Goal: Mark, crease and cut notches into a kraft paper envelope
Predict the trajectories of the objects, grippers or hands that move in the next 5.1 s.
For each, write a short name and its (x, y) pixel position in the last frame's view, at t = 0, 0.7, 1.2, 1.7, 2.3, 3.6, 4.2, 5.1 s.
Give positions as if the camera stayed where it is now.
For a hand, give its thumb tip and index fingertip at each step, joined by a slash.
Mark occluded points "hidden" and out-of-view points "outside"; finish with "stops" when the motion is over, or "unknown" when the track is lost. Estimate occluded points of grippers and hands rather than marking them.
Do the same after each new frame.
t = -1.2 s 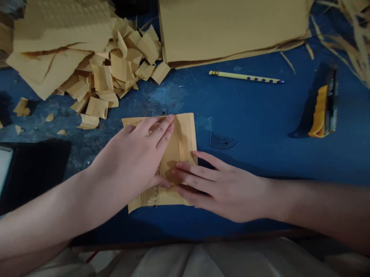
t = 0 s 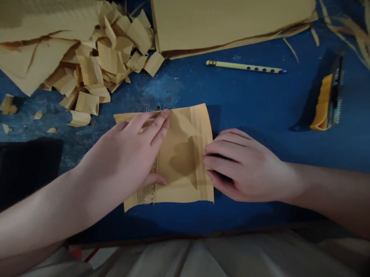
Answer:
creased kraft paper envelope: (167, 158) (166, 158) (160, 156) (169, 165) (178, 166) (185, 176) (181, 183) (187, 175)
clear plastic ruler: (150, 157) (148, 159) (165, 165) (176, 157) (179, 154) (194, 153) (190, 159) (196, 146)
yellow pencil with purple spots: (246, 67) (246, 67) (246, 67) (246, 67) (246, 67) (246, 67) (252, 80) (262, 158)
left hand: (164, 169)/(172, 125) (151, 141)/(161, 119) (164, 160)/(170, 112) (172, 158)/(156, 121) (169, 157)/(146, 127) (185, 158)/(183, 135) (176, 169)/(181, 135) (175, 164)/(193, 156)
right hand: (208, 168)/(203, 167) (211, 163)/(200, 159) (213, 142)/(194, 126) (235, 122)/(214, 116) (233, 151)/(217, 138) (269, 86)/(254, 70) (286, 79)/(261, 80) (231, 146)/(222, 146)

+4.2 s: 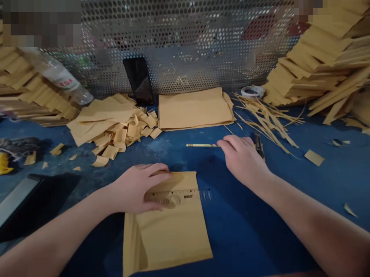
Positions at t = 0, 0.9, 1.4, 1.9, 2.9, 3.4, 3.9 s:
creased kraft paper envelope: (166, 220) (170, 209) (173, 208) (173, 208) (172, 206) (172, 209) hidden
clear plastic ruler: (175, 197) (179, 186) (182, 190) (183, 186) (183, 186) (184, 187) (184, 190)
yellow pencil with purple spots: (210, 145) (217, 194) (219, 188) stops
left hand: (163, 205)/(170, 177) (162, 198)/(177, 194) (157, 209)/(174, 201) unknown
right hand: (226, 147)/(216, 146) (201, 186)/(196, 186) (204, 188)/(205, 189) (206, 180)/(205, 186) (206, 181)/(202, 182) (205, 183)/(202, 183) (206, 187)/(203, 185)

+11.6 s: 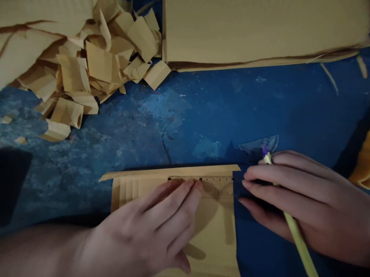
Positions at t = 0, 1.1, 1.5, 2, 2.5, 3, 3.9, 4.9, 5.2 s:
yellow pencil with purple spots: (291, 223) hidden (331, 231) (324, 224) (315, 214) (312, 210) (310, 207) (313, 206) (317, 206)
left hand: (198, 261)/(198, 202) (199, 263)/(207, 203) (201, 263)/(209, 204) (195, 261)/(210, 204) (192, 253)/(210, 205) (192, 249)/(208, 207) stops
right hand: (246, 191)/(246, 196) (271, 208)/(256, 224) (238, 188)/(256, 207) (238, 187)/(258, 200) (236, 185)/(259, 197) (235, 182)/(262, 196) (236, 183)/(263, 197) (238, 184)/(267, 198) (242, 183)/(272, 197)

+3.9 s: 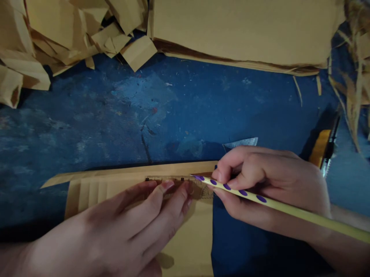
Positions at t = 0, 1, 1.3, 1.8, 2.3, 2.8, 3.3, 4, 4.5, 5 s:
yellow pencil with purple spots: (283, 208) (286, 207) (288, 206) (287, 205) (286, 205) (290, 203) (292, 203) (292, 203) (296, 202) (296, 203)
right hand: (217, 183)/(243, 198) (219, 185)/(247, 200) (223, 183)/(251, 199) (223, 182)/(250, 198) (224, 183)/(249, 195) (226, 181)/(254, 197) (231, 181)/(257, 197) (230, 182)/(256, 196) (232, 181)/(260, 196) (234, 182)/(259, 194)

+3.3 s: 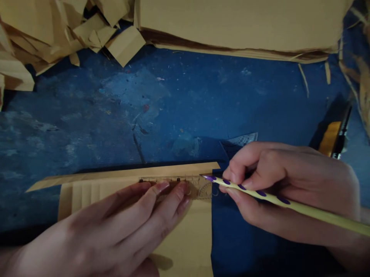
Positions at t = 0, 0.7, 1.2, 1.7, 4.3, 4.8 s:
clear plastic ruler: (197, 189) (197, 188) (198, 189) (197, 188) (203, 183) (201, 190)
yellow pencil with purple spots: (297, 206) (296, 206) (301, 205) (301, 206) (293, 235) (251, 239)
right hand: (230, 181)/(256, 199) (228, 182)/(256, 198) (230, 181)/(260, 198) (232, 182)/(259, 196) (256, 222)/(248, 233) (228, 206)/(206, 205)

